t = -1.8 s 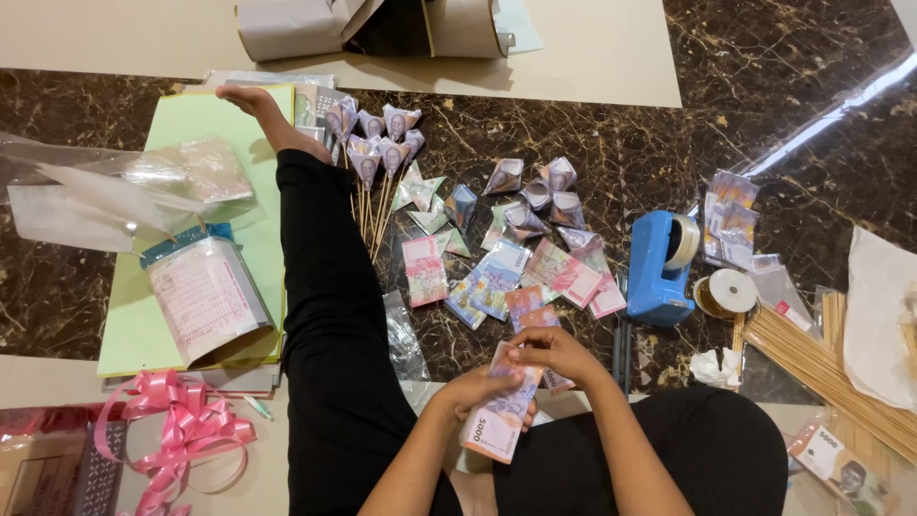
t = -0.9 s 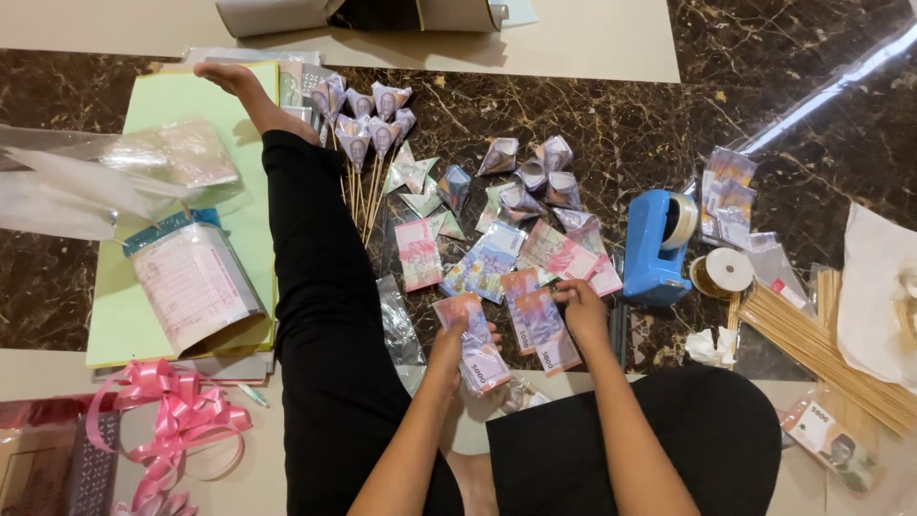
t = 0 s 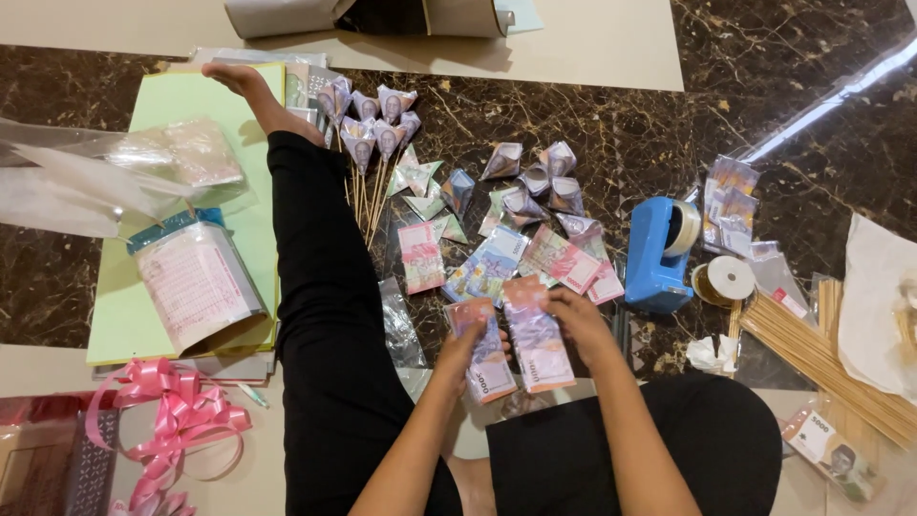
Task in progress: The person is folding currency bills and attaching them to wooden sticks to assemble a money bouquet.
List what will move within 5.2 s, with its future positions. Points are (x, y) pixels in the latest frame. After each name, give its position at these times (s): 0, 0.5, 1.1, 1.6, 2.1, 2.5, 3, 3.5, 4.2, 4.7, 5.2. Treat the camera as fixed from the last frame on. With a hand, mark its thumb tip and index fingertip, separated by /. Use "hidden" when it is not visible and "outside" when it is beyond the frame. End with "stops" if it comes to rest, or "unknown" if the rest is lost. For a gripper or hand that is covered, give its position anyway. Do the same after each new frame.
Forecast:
stack of orange-purple 5000 bills: (480, 351) (498, 344) (501, 338) (475, 346) (464, 340) (466, 300) (469, 289) (480, 281) (490, 291) (493, 345) (485, 358)
sleeved 5000 bill: (537, 335) (495, 352) (490, 353) (480, 348) hidden hidden hidden hidden hidden hidden hidden
sleeved 5000 bill: (526, 299) (526, 299) (531, 313) (526, 316) (480, 337) (477, 335) hidden hidden hidden hidden hidden
sleeved 5000 bill: (524, 406) (524, 406) (524, 406) (524, 406) (524, 406) (524, 406) (524, 406) (524, 406) (524, 406) (524, 406) (504, 395)
left hand: (481, 323)/(485, 326) (461, 314)/(490, 326) (487, 328)/(483, 327) (472, 322)/(478, 322) (477, 312)/(484, 324) (479, 311)/(484, 311) (494, 345)/(483, 312) (494, 340)/(482, 309) (490, 332)/(478, 313) (488, 330)/(480, 321) (480, 336)/(473, 330)
right hand: (545, 305)/(541, 299) (503, 321)/(504, 315) (522, 315)/(523, 310) (537, 316)/(544, 312) (496, 343)/(499, 309) (487, 347)/(499, 330) (543, 326)/(532, 317) (531, 338)/(563, 295) (542, 329)/(553, 314) (545, 363)/(559, 349) (527, 404)/(524, 390)

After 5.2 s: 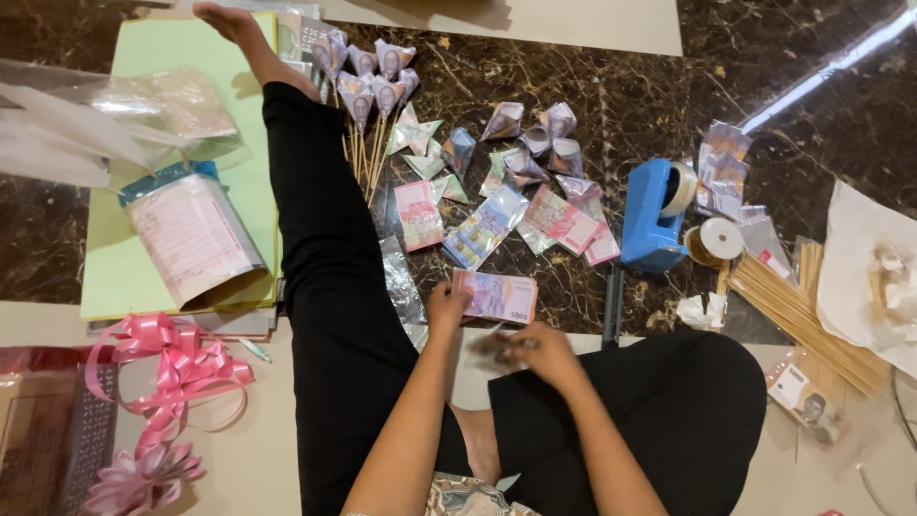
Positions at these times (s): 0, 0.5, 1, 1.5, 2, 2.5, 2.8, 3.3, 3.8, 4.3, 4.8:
stack of orange-purple 5000 bills: (494, 297) (501, 244) stops
sleeved 5000 bill: (496, 348) (501, 294) (528, 271) (526, 256) (513, 256) (527, 271) (516, 284) (494, 259) (510, 259) stops
left hand: (468, 295)/(460, 291) (482, 292)/(472, 294) (476, 275)/(457, 266) (481, 291)/(471, 274) (484, 291)/(478, 287) (477, 285)/(477, 282) (461, 271)/(467, 264) (504, 302)/(492, 289) (501, 308)/(492, 285) (497, 310)/(493, 294) (497, 313)/(497, 296)
right hand: (517, 358)/(513, 345) (504, 327)/(499, 316) (541, 307)/(529, 286) (545, 292)/(557, 262) (502, 302)/(523, 287) (536, 286)/(563, 284) (542, 297)/(547, 288) (529, 294)/(541, 267) (522, 312)/(523, 296) (532, 297)/(541, 271) (531, 298)/(548, 269)

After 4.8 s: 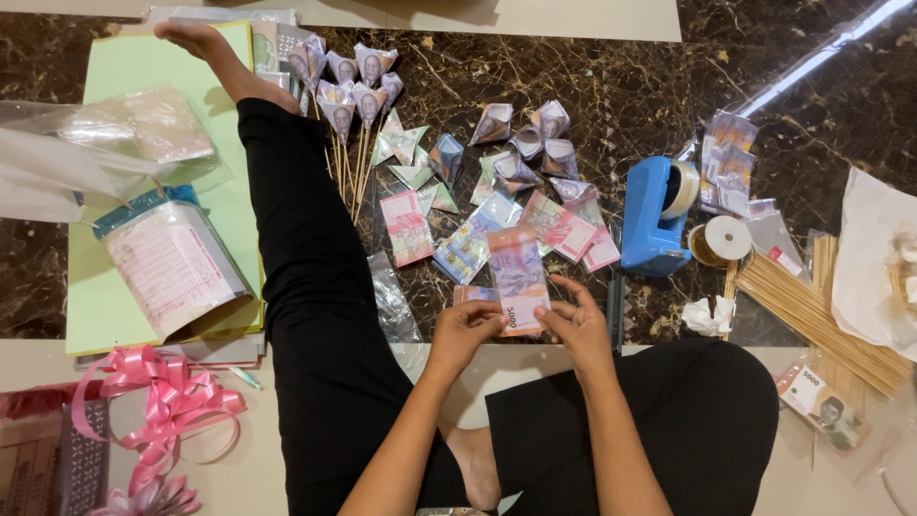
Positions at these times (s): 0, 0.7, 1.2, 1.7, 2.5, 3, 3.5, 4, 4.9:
sleeved 5000 bill: (519, 281) (519, 282) (516, 285) (508, 287) (546, 344) (519, 361) (511, 349) (510, 355) (511, 345)
left hand: (502, 326)/(502, 308) (503, 327)/(503, 313) (506, 331)/(504, 320) (502, 325)/(492, 300) (520, 378)/(523, 334) (497, 313)/(501, 299) (509, 322)/(515, 299) (503, 320)/(514, 303) (499, 323)/(507, 297)
right hand: (537, 311)/(554, 279) (538, 312)/(553, 278) (539, 314)/(543, 300) (524, 331)/(527, 330) (573, 295)/(597, 273) (540, 305)/(537, 297) (533, 315)/(543, 299) (683, 256)/(693, 256) (687, 257)/(688, 262)

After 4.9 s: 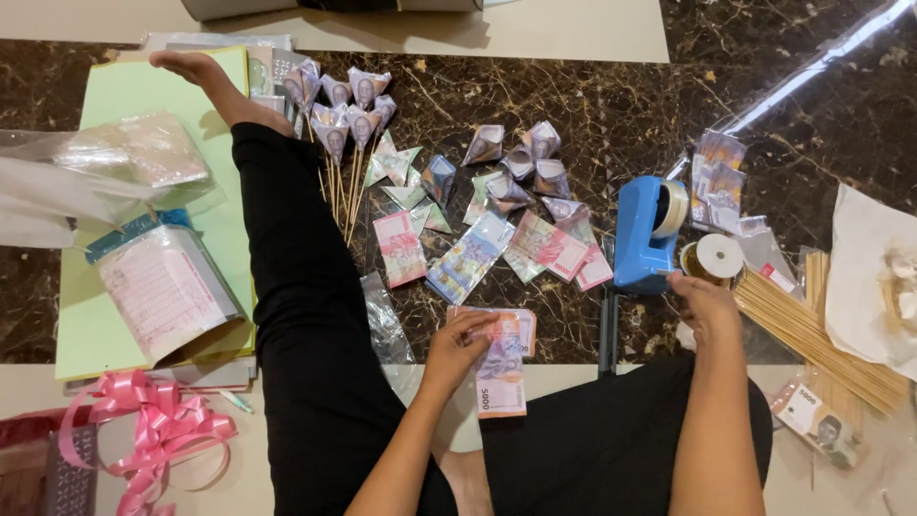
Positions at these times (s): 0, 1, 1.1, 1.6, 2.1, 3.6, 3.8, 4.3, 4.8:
sleeved 5000 bill: (502, 365) (502, 354) (501, 355) (495, 348) (493, 348) (490, 328) stops
pink 100000 bill: (400, 248) (400, 248) (400, 248) (400, 248) (400, 248) (400, 248) (395, 246) (393, 232) (499, 288)
pink 100000 bill: (552, 245) (552, 245) (552, 245) (552, 245) (552, 245) (552, 245) (544, 241) (544, 223) (506, 287)
left hand: (489, 344)/(496, 318) (487, 337)/(492, 305) (487, 339)/(492, 305) (491, 339)/(496, 308) (492, 344)/(499, 314) (418, 303)/(407, 292) (405, 268)/(385, 267) (390, 260)/(367, 254) (453, 290)/(451, 267)
right hand: (678, 274)/(679, 278) (523, 336)/(546, 288) (506, 333)/(535, 282) (500, 333)/(530, 285) (496, 330)/(514, 301) (568, 269)/(581, 243) (564, 256)/(591, 230) (574, 245)/(576, 238) (536, 295)/(543, 271)

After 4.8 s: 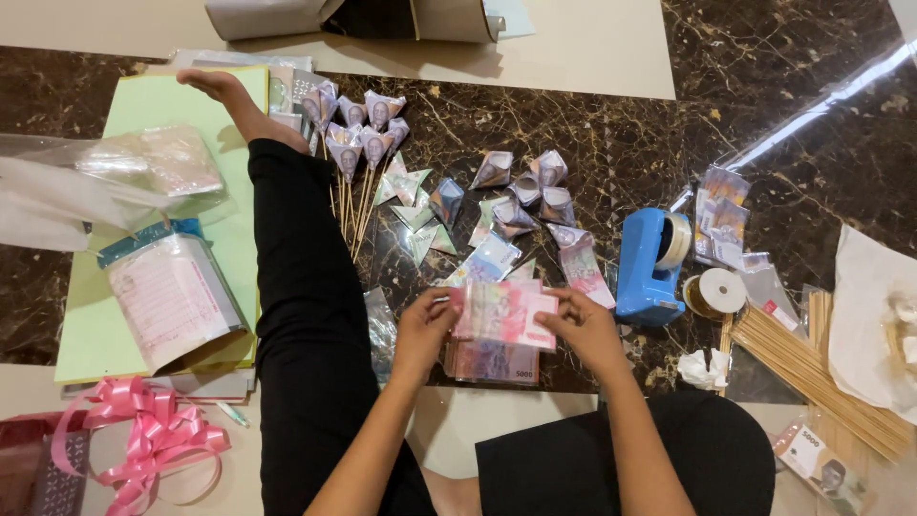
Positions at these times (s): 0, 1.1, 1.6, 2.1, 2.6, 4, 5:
pink 100000 bill: (504, 314) (505, 319) (494, 300) (485, 295) hidden hidden hidden
pink 100000 bill: (586, 275) (586, 275) (586, 276) (547, 269) (483, 283) (460, 280) (459, 283)
stack of blue 50000 bills: (484, 264) (484, 264) (484, 264) (484, 264) (484, 264) (463, 286) (464, 289)
folded green bill: (523, 272) (523, 272) (523, 272) (523, 272) (523, 272) (500, 251) (517, 238)
left hand: (459, 313)/(457, 291) (466, 322)/(452, 307) (463, 319)/(470, 301) (471, 323)/(467, 293) (460, 315)/(449, 296) (448, 311)/(417, 294) (441, 316)/(433, 295)
right hand: (539, 323)/(547, 299) (538, 315)/(545, 302) (568, 304)/(563, 283) (563, 288)/(572, 271) (515, 309)/(520, 284) (495, 286)/(514, 272) (526, 255)/(555, 243)

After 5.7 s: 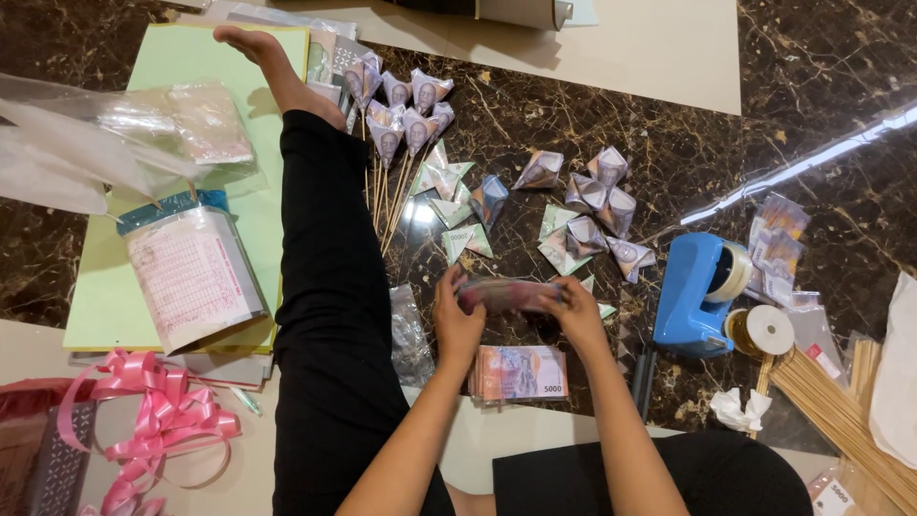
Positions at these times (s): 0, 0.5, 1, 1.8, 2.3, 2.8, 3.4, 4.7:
pink 100000 bill: (510, 294) hidden hidden hidden hidden hidden hidden (553, 351)
stack of blue 50000 bills: (510, 297) (504, 290) (521, 296) (516, 298) (510, 302) (511, 298) (516, 295) (554, 356)
left hand: (479, 311)/(456, 269) (486, 311)/(476, 264) (477, 311)/(492, 272) (481, 318)/(483, 278) (480, 315)/(486, 271) (478, 316)/(478, 266) (479, 313)/(486, 262) (508, 359)/(522, 306)
right hand: (539, 303)/(549, 287) (533, 310)/(531, 266) (506, 317)/(484, 290) (539, 311)/(558, 284) (540, 312)/(542, 294) (543, 311)/(542, 282) (546, 312)/(549, 275) (600, 349)/(586, 324)

